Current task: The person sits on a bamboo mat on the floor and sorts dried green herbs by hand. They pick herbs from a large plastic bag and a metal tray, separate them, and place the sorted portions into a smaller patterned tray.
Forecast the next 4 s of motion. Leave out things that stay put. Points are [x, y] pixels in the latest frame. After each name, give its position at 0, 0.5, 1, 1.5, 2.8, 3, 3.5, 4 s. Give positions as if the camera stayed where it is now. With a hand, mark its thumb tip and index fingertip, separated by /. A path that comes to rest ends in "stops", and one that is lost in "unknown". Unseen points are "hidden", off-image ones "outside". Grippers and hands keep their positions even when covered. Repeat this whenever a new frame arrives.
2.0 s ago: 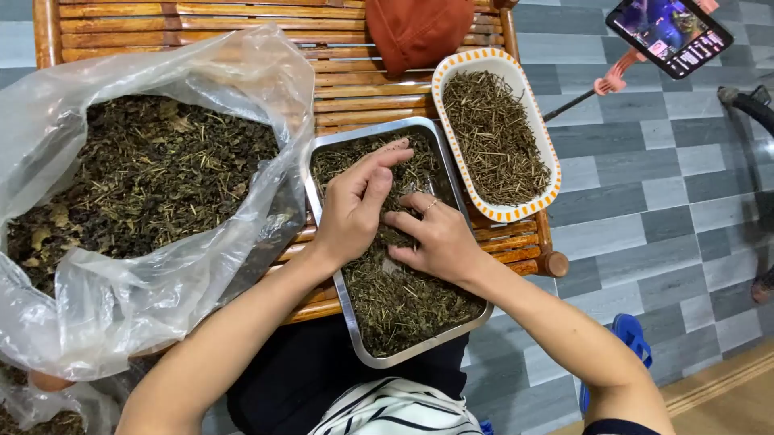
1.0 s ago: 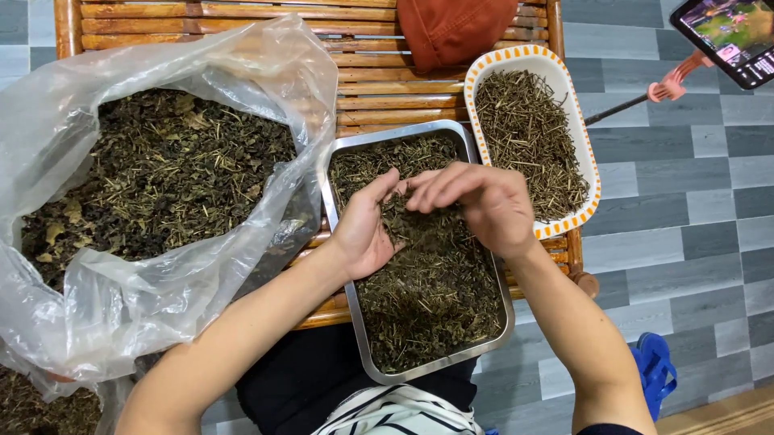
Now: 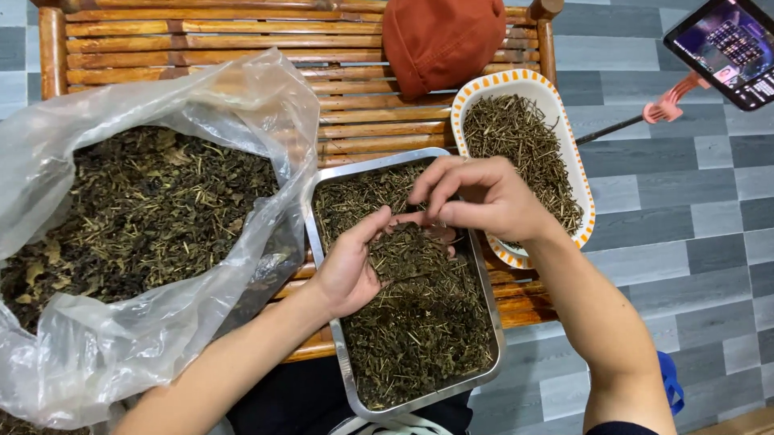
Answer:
handful of dried green herbs: [408, 251] [405, 247] [393, 245] [397, 248] [397, 262] [397, 261] [393, 249] [382, 243]
left hand: [393, 205]/[439, 216] [387, 204]/[436, 204] [380, 206]/[421, 198] [384, 206]/[420, 201] [414, 235]/[418, 229] [419, 238]/[421, 232] [394, 214]/[422, 206] [361, 198]/[411, 191]
right hand: [432, 216]/[431, 217] [514, 158]/[510, 156] [420, 234]/[421, 227] [435, 224]/[438, 221] [423, 220]/[431, 235] [422, 230]/[431, 246] [513, 171]/[530, 186] [389, 282]/[389, 260]

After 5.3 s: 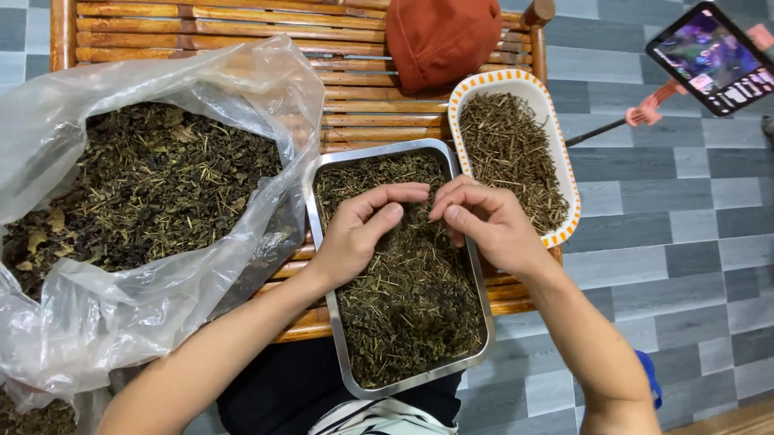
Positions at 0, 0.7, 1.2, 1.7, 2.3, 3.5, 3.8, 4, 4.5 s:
handful of dried green herbs: hidden hidden hidden hidden hidden [425, 218] [418, 231] [410, 245] [401, 242]
left hand: [400, 206]/[426, 194] [411, 301]/[439, 243] [410, 239]/[425, 219] [428, 250]/[434, 230] [419, 236]/[429, 183] [398, 186]/[421, 201] [396, 192]/[412, 207] [405, 201]/[415, 228] [397, 198]/[422, 206]
right hand: [447, 208]/[434, 217] [446, 291]/[462, 254] [382, 311]/[421, 256] [410, 294]/[412, 280] [356, 314]/[394, 236] [436, 215]/[428, 197] [451, 219]/[421, 205] [476, 217]/[426, 217] [449, 252]/[426, 232]

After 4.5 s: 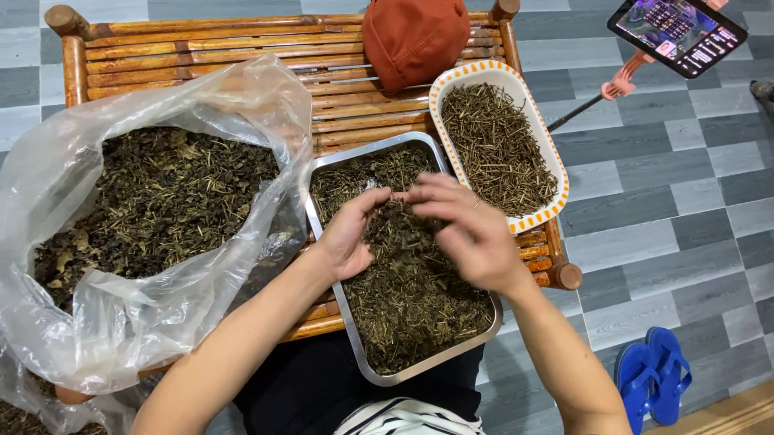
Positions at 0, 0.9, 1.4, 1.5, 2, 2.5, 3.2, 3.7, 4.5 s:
handful of dried green herbs: [397, 232] [381, 224] [385, 224] [386, 224] [392, 211] [392, 219] [386, 223] [386, 225] [392, 219]
left hand: [388, 190]/[412, 196] [377, 194]/[399, 194] [378, 192]/[399, 190] [381, 190]/[403, 190] [373, 173]/[414, 172] [371, 180]/[399, 190] [371, 183]/[399, 191] [373, 185]/[396, 195] [382, 179]/[419, 181]
right hand: [437, 228]/[413, 212] [391, 214]/[390, 207] [398, 201]/[397, 200] [401, 201]/[403, 198] [486, 124]/[484, 125] [410, 180]/[390, 176] [402, 206]/[389, 199] [400, 205]/[402, 205] [461, 135]/[462, 126]

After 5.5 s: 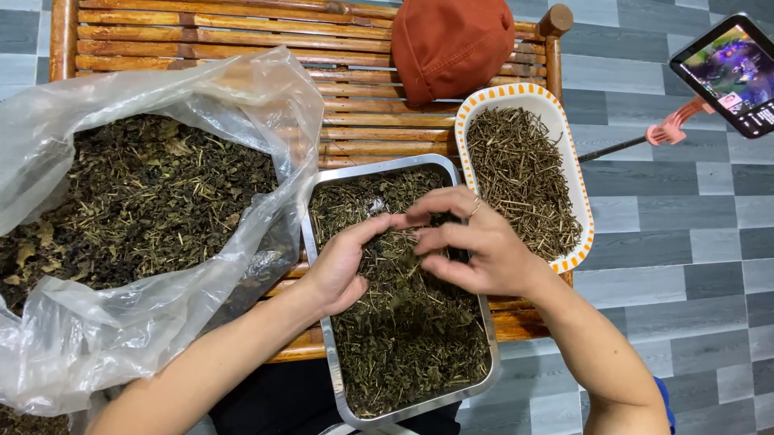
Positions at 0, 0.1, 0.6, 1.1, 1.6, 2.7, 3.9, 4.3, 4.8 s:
left hand: [387, 217]/[416, 215] [380, 217]/[407, 217] [392, 211]/[410, 211] [406, 229]/[438, 233] [414, 239]/[444, 234] [416, 361]/[456, 298] [380, 196]/[425, 205] [374, 195]/[423, 206] [378, 198]/[429, 207]
right hand: [421, 257]/[417, 253] [420, 241]/[414, 239] [413, 234]/[409, 234] [501, 183]/[502, 200] [446, 216]/[451, 227] [512, 155]/[515, 161] [421, 258]/[419, 240] [433, 238]/[430, 238] [509, 167]/[513, 149]

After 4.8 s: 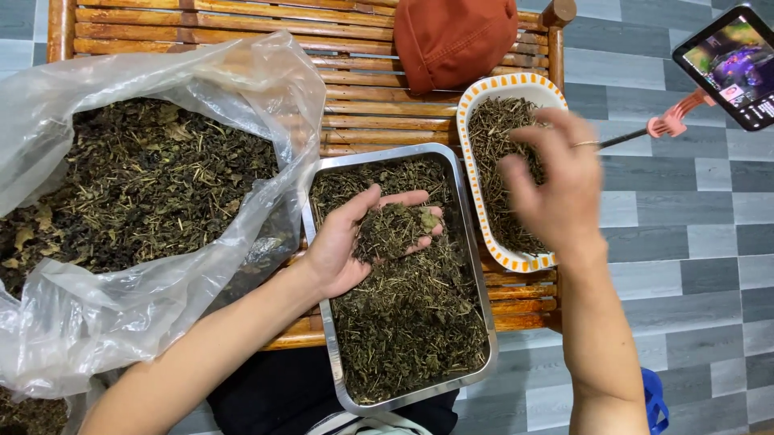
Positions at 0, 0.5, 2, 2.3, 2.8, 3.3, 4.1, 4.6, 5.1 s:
handful of dried green herbs: [394, 231] [386, 243] [392, 236] [391, 233] [383, 237] stops
left hand: [378, 183]/[429, 193] [381, 199]/[416, 212] [369, 179]/[430, 198] [366, 178]/[427, 191] [358, 179]/[421, 193] [351, 173]/[422, 187] [351, 174]/[421, 185] [353, 174]/[422, 186] [364, 183]/[420, 187]
right hand: [510, 154]/[514, 136] [377, 243]/[378, 218] [507, 167]/[506, 173] [446, 208]/[439, 196] [408, 245]/[401, 221] [419, 257]/[400, 239] [401, 241]/[399, 237] [465, 189]/[465, 190] [407, 245]/[398, 232]

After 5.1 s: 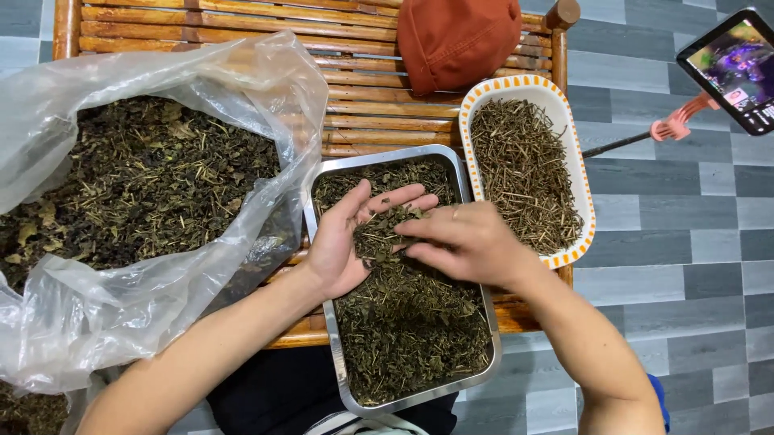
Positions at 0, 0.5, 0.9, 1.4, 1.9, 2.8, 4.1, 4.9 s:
right hand: [409, 245]/[400, 232] [392, 240]/[389, 240] [412, 233]/[416, 237] [418, 235]/[426, 235] [425, 223]/[428, 222] [436, 277]/[407, 266] [447, 251]/[456, 265] [417, 229]/[420, 227]

